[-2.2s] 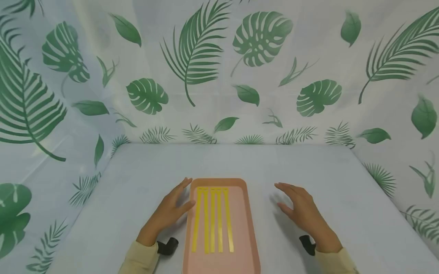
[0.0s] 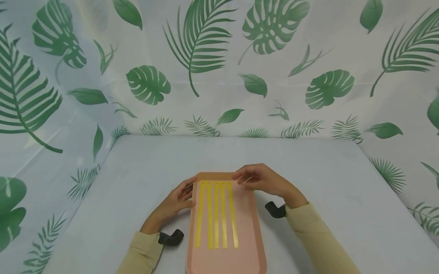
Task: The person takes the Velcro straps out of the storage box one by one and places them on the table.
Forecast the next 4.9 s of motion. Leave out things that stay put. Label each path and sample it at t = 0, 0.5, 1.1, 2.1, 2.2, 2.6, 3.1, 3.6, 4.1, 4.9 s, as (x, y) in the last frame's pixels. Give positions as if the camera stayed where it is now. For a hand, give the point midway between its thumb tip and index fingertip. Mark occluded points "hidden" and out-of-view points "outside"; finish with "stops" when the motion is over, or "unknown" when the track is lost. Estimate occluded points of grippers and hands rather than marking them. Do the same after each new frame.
yellow Velcro strap: (201, 214) (201, 214) (201, 214) (200, 213) (200, 213) (201, 214) (199, 205) (211, 188) (226, 175) (264, 175)
right hand: (245, 182) (231, 182) (215, 185) (207, 197) (208, 197) (208, 197) (209, 190) (217, 184) (234, 179) (271, 177)

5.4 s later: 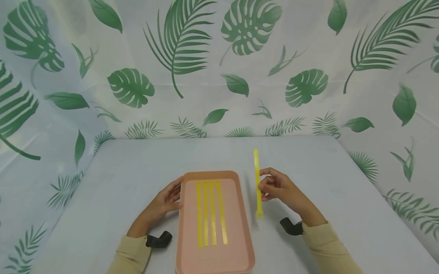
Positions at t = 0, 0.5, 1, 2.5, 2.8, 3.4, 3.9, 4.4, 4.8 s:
yellow Velcro strap: (258, 184) (261, 194) (262, 202) (253, 213) stops
right hand: (265, 182) (268, 188) (269, 196) (272, 195) (268, 188) (254, 183) (239, 179) (225, 180) (213, 181)

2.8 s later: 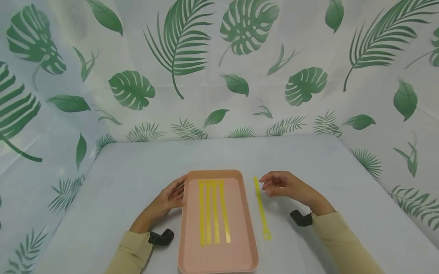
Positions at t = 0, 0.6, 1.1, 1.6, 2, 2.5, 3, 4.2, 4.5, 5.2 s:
yellow Velcro strap: (202, 212) (202, 212) (202, 212) (202, 212) (202, 212) (202, 212) (200, 211) (195, 209) (192, 198) (204, 172)
right hand: (271, 187) (256, 182) (241, 179) (227, 180) (214, 181) (206, 189) (204, 197) (206, 194) (206, 189) (218, 176)

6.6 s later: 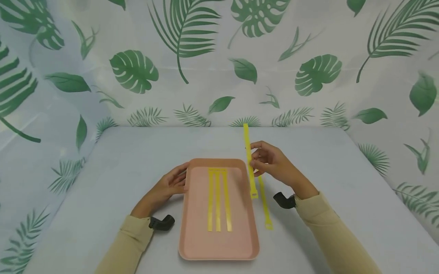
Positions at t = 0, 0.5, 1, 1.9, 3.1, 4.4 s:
yellow Velcro strap: (250, 161) (270, 167) (281, 173) (283, 193) (273, 205) (273, 205)
right hand: (257, 157) (271, 162) (281, 167) (282, 185) (284, 189) (264, 179)

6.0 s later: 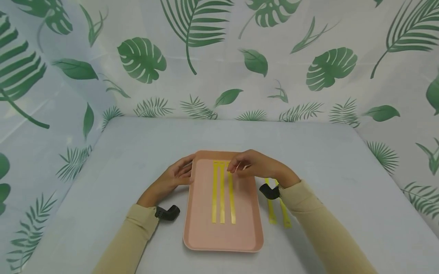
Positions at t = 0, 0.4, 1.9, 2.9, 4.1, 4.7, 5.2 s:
yellow Velcro strap: (215, 191) (215, 191) (214, 192) (204, 186) (220, 156) (241, 156) (256, 158)
right hand: (240, 173) (231, 174) (221, 181) (218, 175) (232, 162) (248, 156) (262, 155)

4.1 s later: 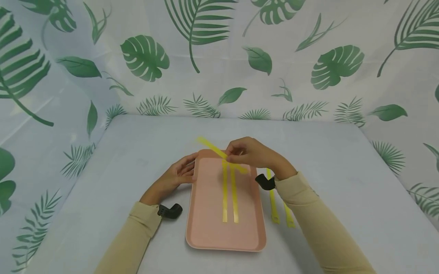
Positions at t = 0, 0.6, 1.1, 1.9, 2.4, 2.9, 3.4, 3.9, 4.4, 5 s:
yellow Velcro strap: (223, 155) (244, 155) (260, 158) (278, 166) (286, 170) (293, 181) (297, 189) (297, 193) stops
right hand: (235, 161) (251, 155) (266, 155) (284, 161) (293, 167) (298, 176) (301, 185) (304, 190) (302, 183) (288, 171)

